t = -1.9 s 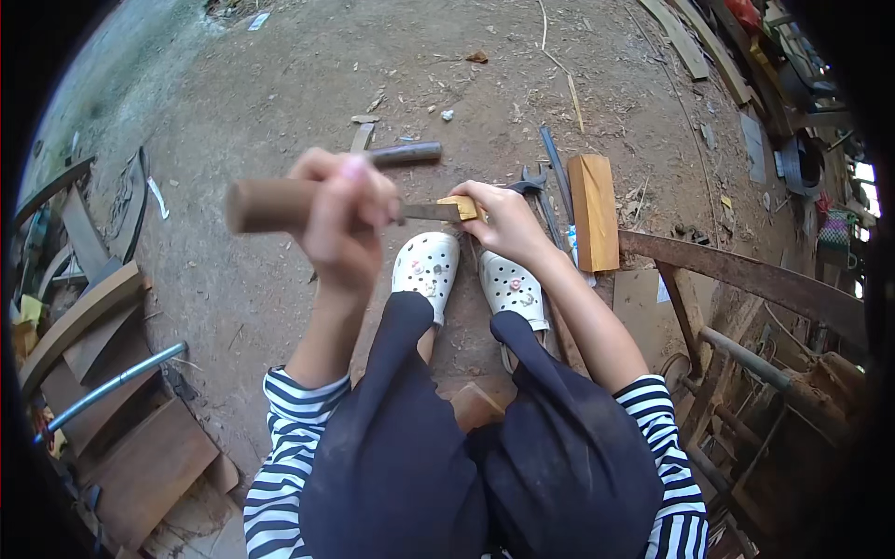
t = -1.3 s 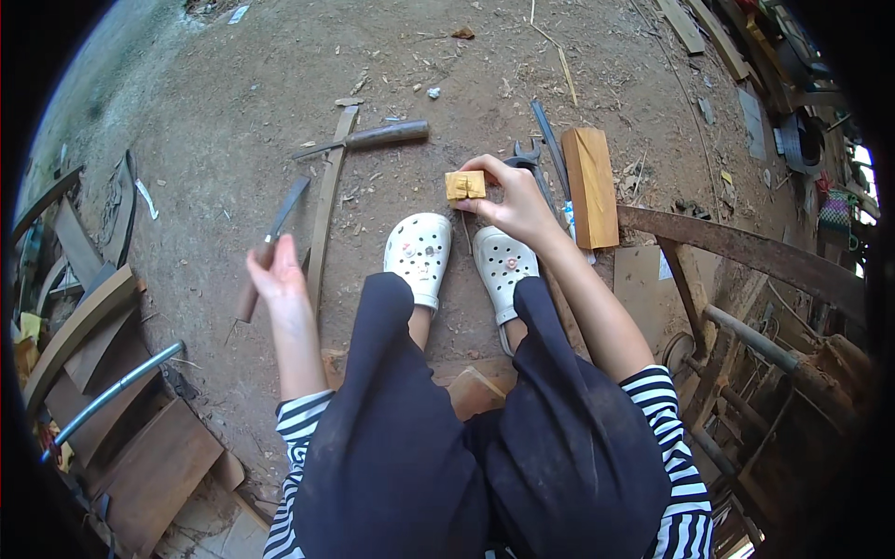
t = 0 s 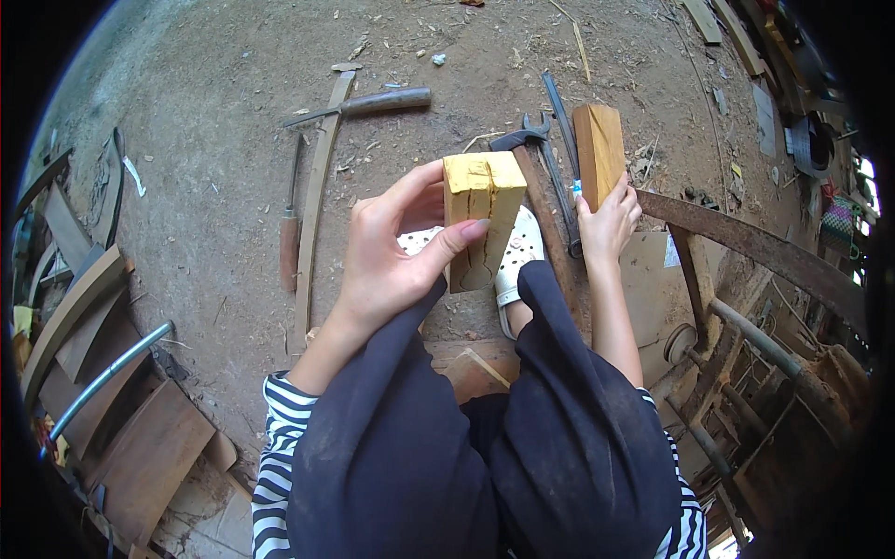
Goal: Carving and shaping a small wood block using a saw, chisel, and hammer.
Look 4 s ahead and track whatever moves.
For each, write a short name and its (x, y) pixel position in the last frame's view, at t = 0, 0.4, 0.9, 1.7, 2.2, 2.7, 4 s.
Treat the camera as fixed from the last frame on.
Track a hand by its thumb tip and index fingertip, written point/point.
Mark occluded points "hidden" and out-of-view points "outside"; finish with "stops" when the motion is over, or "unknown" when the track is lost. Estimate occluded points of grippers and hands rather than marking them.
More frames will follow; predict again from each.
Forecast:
small yellow wood block with marked lines: (482, 210) (459, 172) (464, 169) (450, 170) (447, 136) (441, 147) hidden
larger orange-brown wood block: (600, 158) (600, 158) (602, 160) (595, 92) stops
hacksaw blade with blue and white paper grip: (566, 137) (566, 137) (566, 137) (575, 147) (574, 147) (576, 148) (459, 104)
left hand: (483, 226)/(463, 166) (457, 197)/(443, 147) (451, 187)/(446, 148) (445, 187)/(433, 148) (444, 150)/(429, 116) (438, 163)/(428, 130) (505, 145)/(509, 152)
right hand: (585, 199)/(629, 176) (584, 201)/(601, 187) (595, 209)/(613, 186) (590, 185)/(602, 175) (583, 209)/(605, 192) (589, 206)/(602, 201) (503, 198)/(524, 162)

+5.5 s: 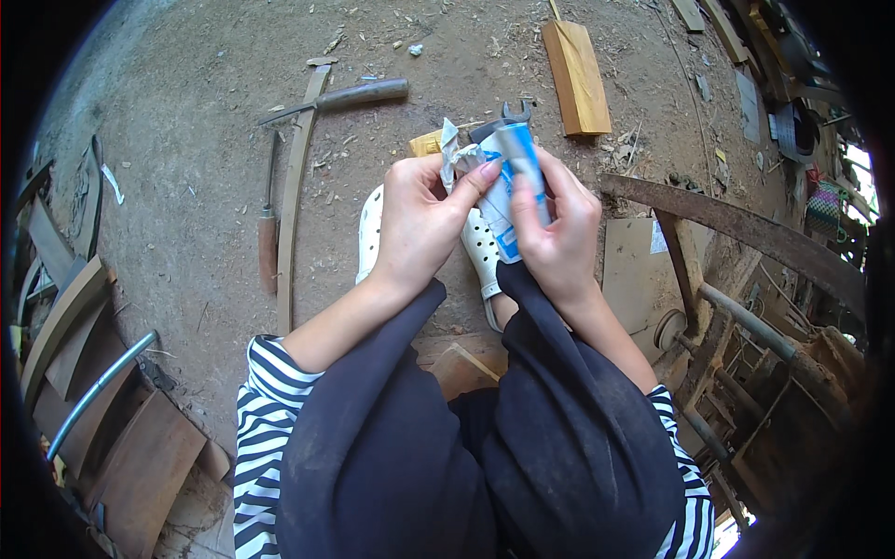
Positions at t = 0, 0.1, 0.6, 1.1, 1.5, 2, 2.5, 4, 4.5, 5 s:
small yellow wood block with marked lines: (428, 145) (428, 145) (428, 145) (428, 145) (428, 145) (428, 145) (428, 145) (445, 137) (461, 140) (481, 143)
hacksaw blade with blue and white paper grip: (516, 144) (514, 106) (489, 107) (464, 109) (481, 149) (478, 113) (482, 149) (486, 109) (468, 96) (485, 108)
torn white paper scrap: (447, 147) (443, 147) (426, 157) (423, 161) (423, 158) (425, 159) (439, 157) hidden hidden (384, 150)
left hand: (496, 167)/(497, 178) (497, 168)/(498, 173) (506, 167)/(500, 178) (503, 165)/(494, 182) (493, 166)/(488, 170) (488, 166)/(487, 177) (499, 166)/(500, 178) (437, 152)/(423, 126) (454, 114)/(441, 101) (471, 112)/(463, 110)
right hand: (520, 181)/(522, 152) (531, 177)/(527, 154) (520, 180)/(519, 152) (510, 185)/(501, 134) (497, 185)/(495, 159) (508, 196)/(499, 184) (511, 197)/(511, 182) (505, 186)/(502, 190) (495, 172)/(500, 173) (518, 189)/(523, 182)

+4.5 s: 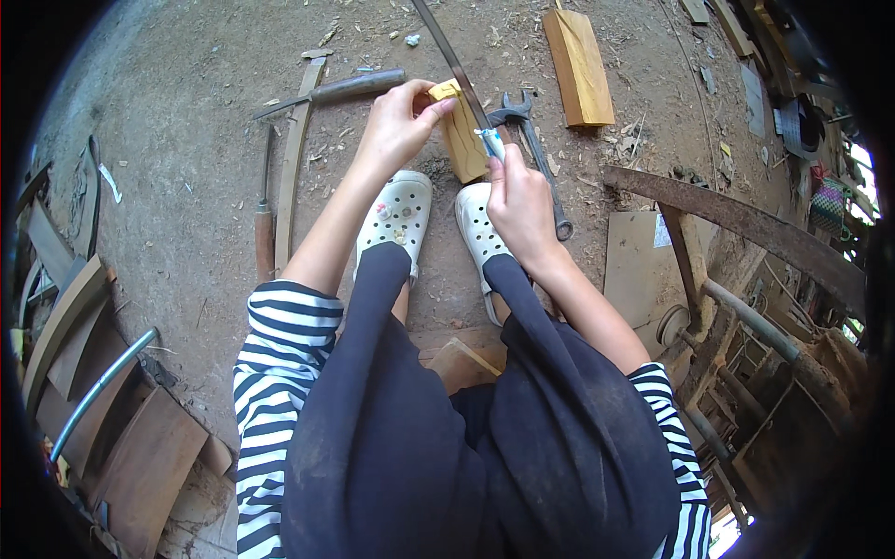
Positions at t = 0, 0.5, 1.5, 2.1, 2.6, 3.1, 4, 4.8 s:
small yellow wood block with marked lines: (459, 131) (478, 134) (524, 145) (456, 122) (456, 137) (457, 146) (452, 140) (455, 131)
hacksaw blade with blue and white paper grip: (466, 87) (484, 99) (528, 117) (568, 99) (561, 127) (555, 138) (559, 150) (474, 130)
left hand: (452, 105)/(438, 92) (470, 103)/(461, 100) (510, 151)/(505, 131) (443, 143)/(435, 112) (438, 154)/(433, 121) (456, 151)/(438, 131) (419, 110)/(439, 118) (425, 112)/(449, 114)
right hand: (494, 164)/(500, 165) (519, 181)/(524, 175) (555, 206)/(563, 209) (571, 176)/(570, 183) (569, 189)/(573, 192) (550, 194)/(546, 208) (572, 232)/(558, 247) (508, 220)/(514, 210)

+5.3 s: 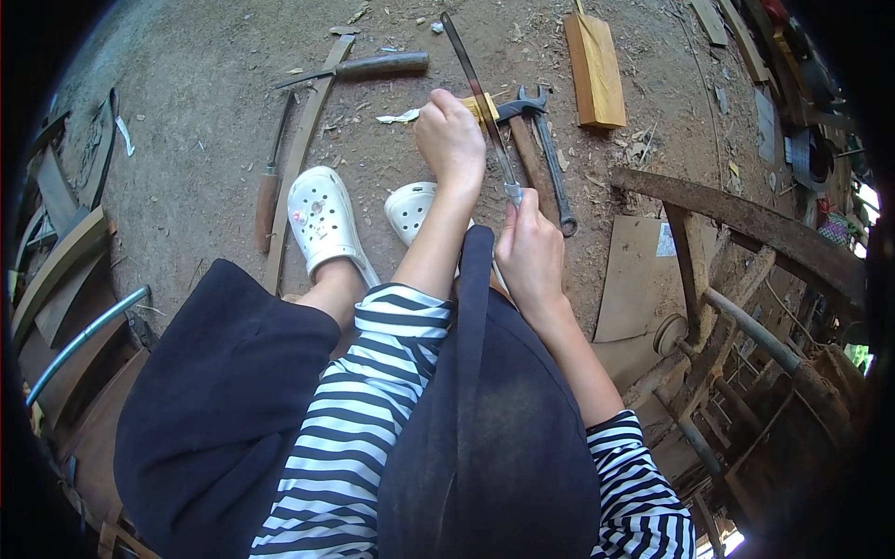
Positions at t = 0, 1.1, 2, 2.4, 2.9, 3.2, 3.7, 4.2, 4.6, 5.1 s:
small yellow wood block with marked lines: (477, 110) (476, 120) (485, 115) (485, 116) (487, 110) (477, 101) hidden hidden hidden (514, 97)
hacksaw blade with blue and white paper grip: (487, 119) (490, 121) (491, 89) (494, 94) (512, 126) (513, 88) hidden hidden hidden (700, 80)
left hand: (433, 87)/(458, 109) (477, 141)/(459, 108) (470, 137)/(464, 113) (460, 132)/(460, 110) (468, 134)/(465, 112) (471, 121)/(460, 102) unknown
right hand: (511, 210)/(519, 208) (526, 228)/(532, 213) (517, 180)/(524, 175) (519, 193)/(527, 186) (531, 236)/(541, 220) (526, 182)/(534, 177) unknown

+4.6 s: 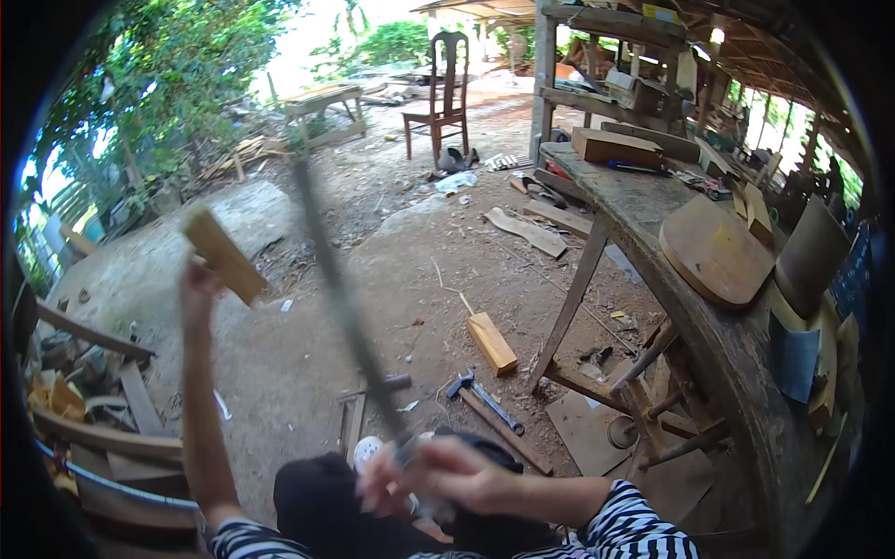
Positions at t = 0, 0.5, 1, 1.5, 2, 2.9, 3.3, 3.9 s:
small yellow wood block with marked lines: (225, 257) (445, 375) (444, 384) stops
hacksaw blade with blue and white paper grip: (350, 328) (483, 321) (448, 377) (439, 384) (441, 390) (444, 387) (441, 391) (432, 381)
left hand: (217, 266)/(208, 244) (450, 383)/(442, 369) (441, 395)/(435, 380) (422, 380)/(429, 380) (419, 383)/(431, 385) stops
right hand: (409, 481)/(373, 478) (483, 369)/(478, 375) (477, 416)/(478, 414) (469, 426)/(471, 422) (475, 432)/(475, 423) (479, 431)/(481, 424) (476, 433)/(477, 424) (472, 420)/(470, 412)

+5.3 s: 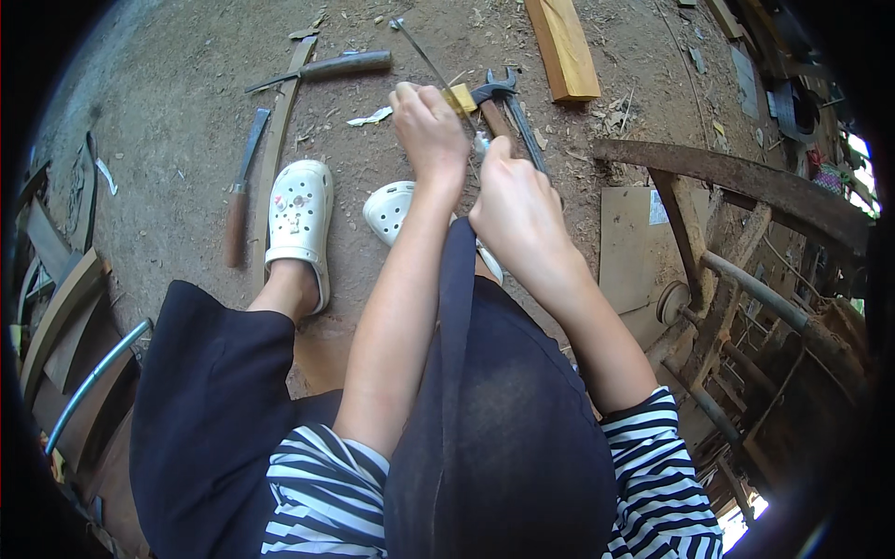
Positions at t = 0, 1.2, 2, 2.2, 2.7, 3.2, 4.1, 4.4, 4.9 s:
small yellow wood block with marked lines: (457, 101) (445, 105) (449, 122) (440, 116) (435, 94) (421, 117) (412, 120) (427, 124) (445, 119)
hacksaw blade with blue and white paper grip: (447, 91) (447, 100) (526, 82) (478, 81) (446, 80) (435, 93) (437, 102) (436, 91) (444, 65)
left hand: (426, 85)/(427, 96) (411, 84)/(426, 100) (414, 82)/(432, 105) (398, 73)/(416, 94) (398, 44)/(408, 75) (385, 50)/(394, 81) (380, 51)/(388, 85) (386, 52)/(397, 90) (424, 89)/(427, 96)
right hand: (502, 188)/(503, 174) (491, 203)/(499, 183) (532, 190)/(519, 189) (508, 191)/(502, 192) (488, 189)/(493, 187) (475, 185)/(484, 187) (482, 196)/(486, 184) (479, 190)/(482, 181) (474, 154)/(483, 153)

